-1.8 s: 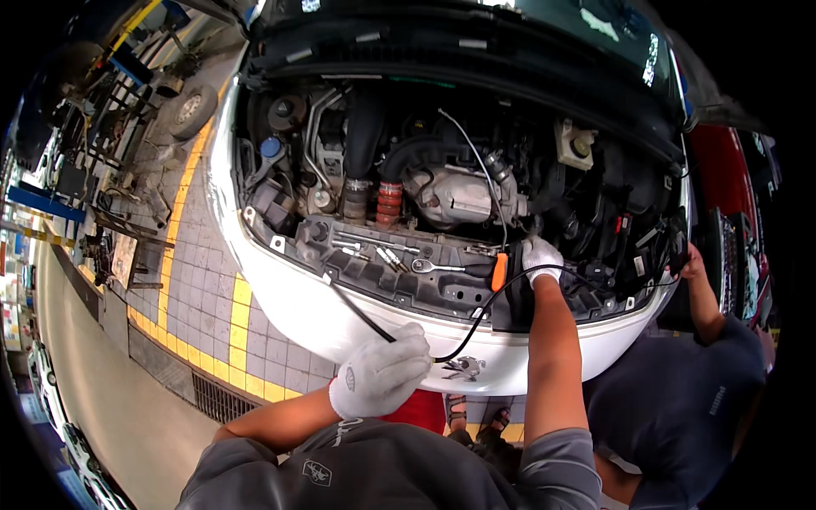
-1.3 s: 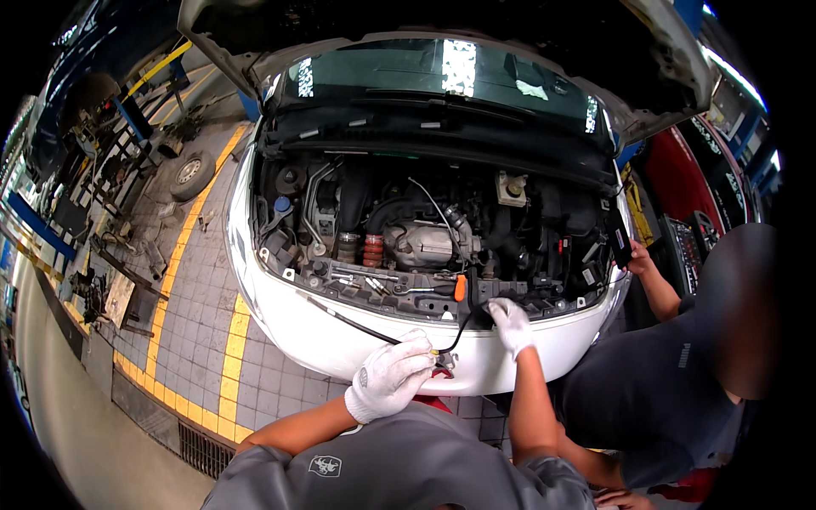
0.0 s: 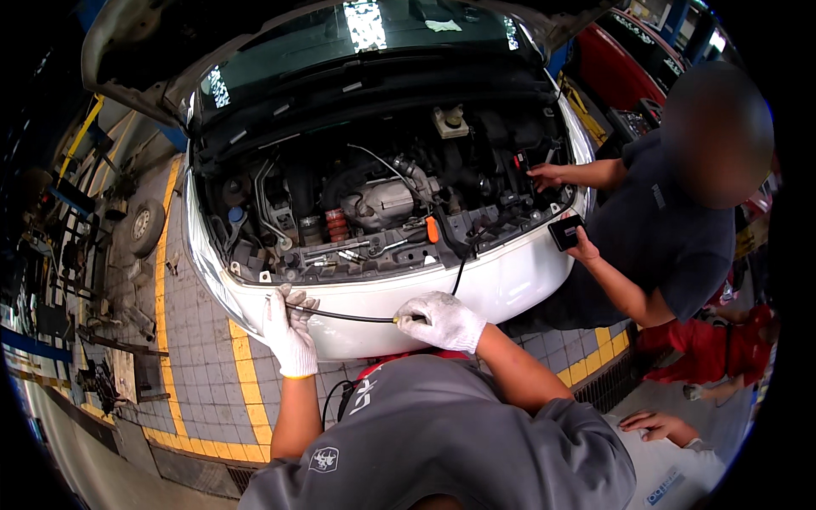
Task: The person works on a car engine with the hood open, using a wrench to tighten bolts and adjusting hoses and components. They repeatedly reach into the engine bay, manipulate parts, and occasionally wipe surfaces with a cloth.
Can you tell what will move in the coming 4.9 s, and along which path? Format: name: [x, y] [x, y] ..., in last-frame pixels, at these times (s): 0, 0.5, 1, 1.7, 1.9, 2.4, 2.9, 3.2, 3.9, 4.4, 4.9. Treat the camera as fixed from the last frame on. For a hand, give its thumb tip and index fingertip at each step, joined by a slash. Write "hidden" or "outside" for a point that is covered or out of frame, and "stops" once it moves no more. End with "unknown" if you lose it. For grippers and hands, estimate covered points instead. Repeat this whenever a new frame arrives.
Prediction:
black inspection camera cable: [405, 319] [379, 277] [476, 232] [484, 203] [480, 203] [467, 175] [467, 175] [467, 175] [467, 175] [467, 175] hidden
spark plug: [354, 256] [354, 256] [354, 256] [354, 256] [354, 256] [354, 256] [354, 256] [356, 256] [360, 256] [393, 165] hidden
left hand: [271, 295]/[284, 288] [315, 298]/[334, 291] [342, 314]/[343, 305] [354, 322]/[342, 313] [357, 314]/[343, 303] [288, 273]/[280, 262] [331, 263]/[331, 251] [353, 265]/[354, 259] [345, 262]/[346, 254] [378, 152]/[371, 146] [370, 153]/[365, 151]
right hand: [402, 324]/[402, 319] [450, 275]/[449, 270] [539, 164]/[530, 163] [515, 191]/[509, 192] [518, 191]/[511, 193] [536, 217]/[527, 212] [369, 257]/[373, 251] [370, 261]/[372, 252] [364, 264]/[364, 258] [398, 161]/[398, 162] [377, 148]/[379, 142]

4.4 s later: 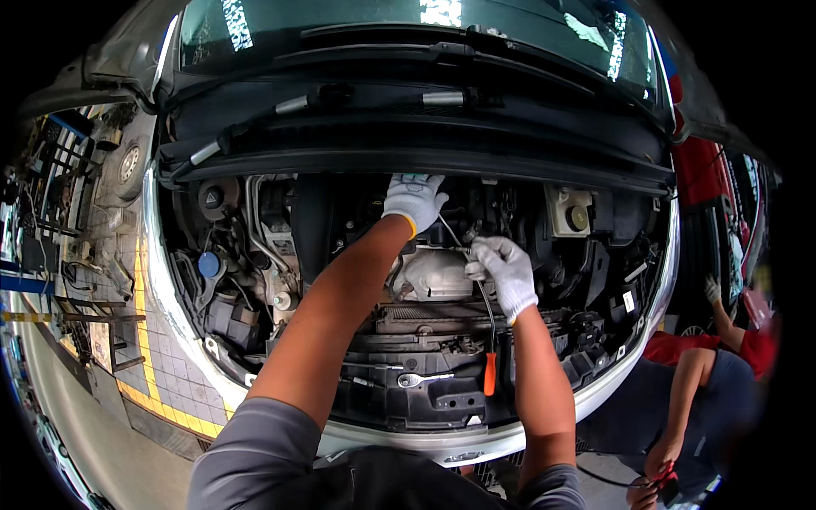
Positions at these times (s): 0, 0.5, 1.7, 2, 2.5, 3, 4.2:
left hand: [445, 196]/[436, 177] [434, 199]/[426, 188] [433, 198]/[426, 189] [435, 197]/[427, 192] [430, 200]/[424, 189] [424, 196]/[420, 176] [306, 401]/[301, 387]
right hand: [479, 247]/[476, 243] [442, 182]/[446, 169] [442, 184]/[443, 169] [447, 189]/[448, 178] [442, 182]/[443, 170] [452, 204]/[452, 190] [372, 384]/[374, 372]

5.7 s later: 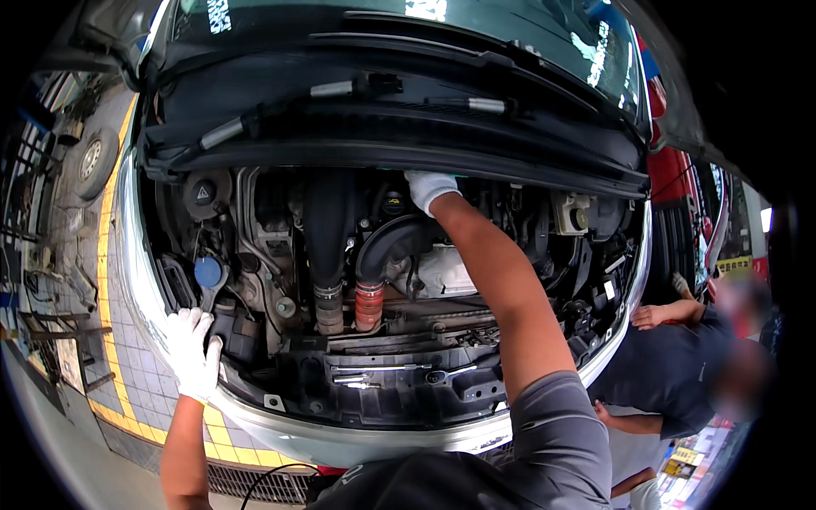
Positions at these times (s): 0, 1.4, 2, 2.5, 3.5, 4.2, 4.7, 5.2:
spark plug: [363, 385] [363, 385] [363, 385] [363, 385] [363, 385] [371, 389] [362, 410] [391, 435]
left hand: [215, 345]/[209, 320] [216, 342]/[209, 321] [218, 342]/[210, 322] [216, 341]/[209, 323] [220, 329]/[215, 310] [221, 328]/[215, 308] [361, 412]/[361, 382] [376, 429]/[381, 406]
right hand: [407, 172]/[407, 165] [404, 171]/[405, 165] [422, 185]/[422, 174] [421, 184]/[423, 174] [377, 387]/[385, 370] [385, 392]/[396, 374] [375, 409]/[375, 396] [387, 438]/[389, 423]

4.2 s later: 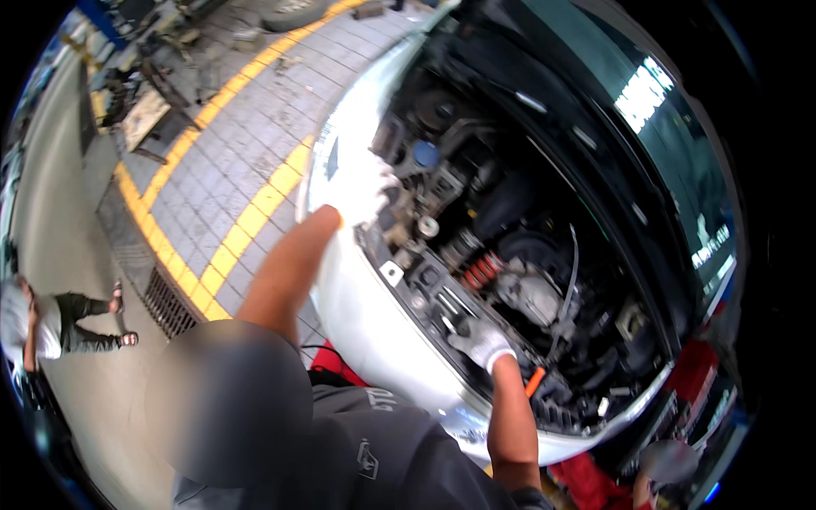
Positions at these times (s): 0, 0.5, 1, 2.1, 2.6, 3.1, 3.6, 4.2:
spark plug: [450, 325] [457, 326] [458, 360] hidden hidden hidden hidden hidden
left hand: [379, 196]/[387, 181] [457, 326]/[463, 309] [435, 355]/[455, 339] [397, 185]/[401, 148] [410, 182]/[411, 143] [405, 183]/[408, 145] [398, 182]/[405, 146] [394, 177]/[401, 143]
right hand: [449, 338]/[460, 333] [451, 337]/[457, 329] [446, 364]/[449, 356] [537, 208]/[541, 202] [566, 202]/[558, 200] [546, 215]/[550, 215] [538, 214]/[542, 212] [546, 266]/[550, 254]

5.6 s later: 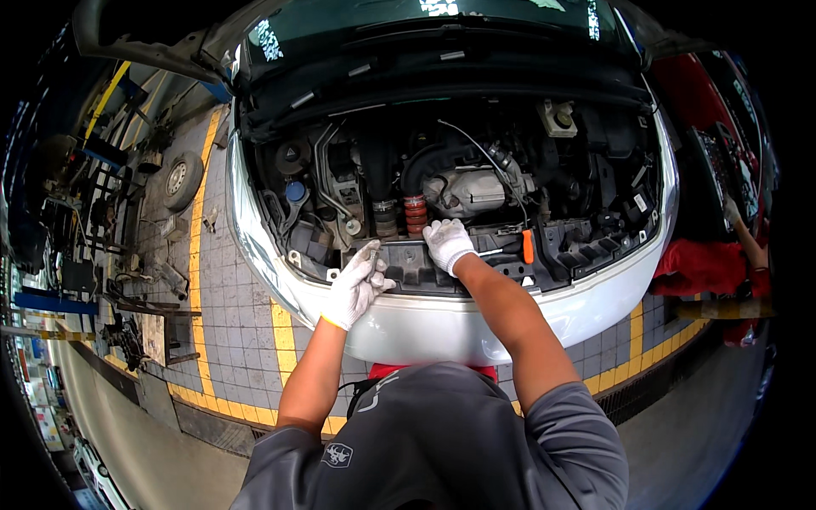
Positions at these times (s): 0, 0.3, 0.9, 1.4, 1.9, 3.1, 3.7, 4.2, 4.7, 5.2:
long steel socket extension: [414, 241] [441, 242] [469, 283] [474, 278] [417, 126] hidden hidden hidden hidden hidden
slim steel spark plug socket: [376, 259] [370, 201] hidden hidden hidden hidden hidden hidden hidden hidden
left hand: [365, 261]/[375, 243] [381, 204]/[376, 192] [406, 134]/[403, 130] [399, 137]/[394, 127] [398, 151]/[389, 132] stops
right hand: [433, 241]/[432, 236] [457, 261]/[461, 255] [478, 302]/[483, 290] [479, 296]/[483, 284] [433, 132]/[435, 127] [408, 122]/[417, 116] [409, 124]/[417, 119] [409, 122]/[418, 116] [410, 126]/[415, 123] [412, 129]/[415, 124]

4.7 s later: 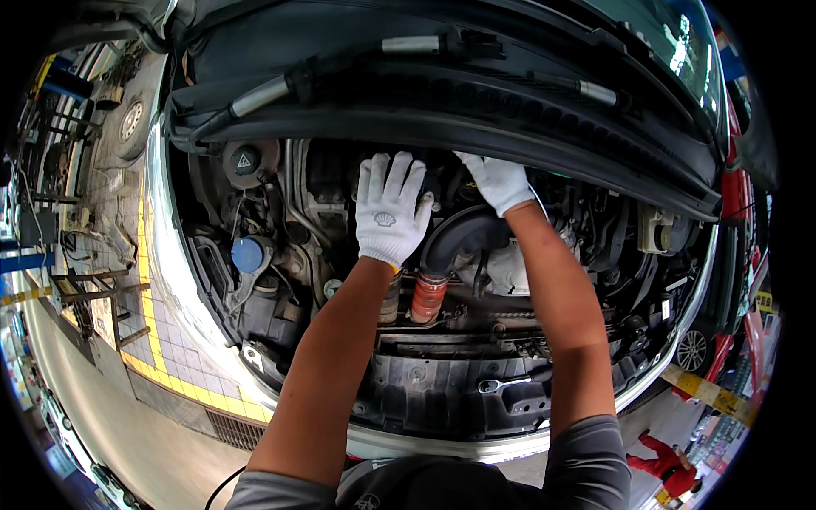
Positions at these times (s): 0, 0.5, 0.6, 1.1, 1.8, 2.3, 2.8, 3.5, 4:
left hand: [427, 196]/[420, 167] [425, 196]/[417, 167] [423, 197]/[415, 168] [423, 204]/[419, 176] [426, 203]/[417, 181] [448, 155]/[432, 140] [440, 144]/[429, 119] [456, 161]/[443, 142] [460, 151]/[442, 129]
right hand: [457, 152]/[461, 141] [456, 152]/[458, 139] [458, 151]/[461, 136] [475, 168]/[474, 158] [462, 172]/[459, 163] [472, 183]/[482, 160] [460, 191]/[462, 180] [472, 195]/[477, 178] [471, 196]/[475, 179]

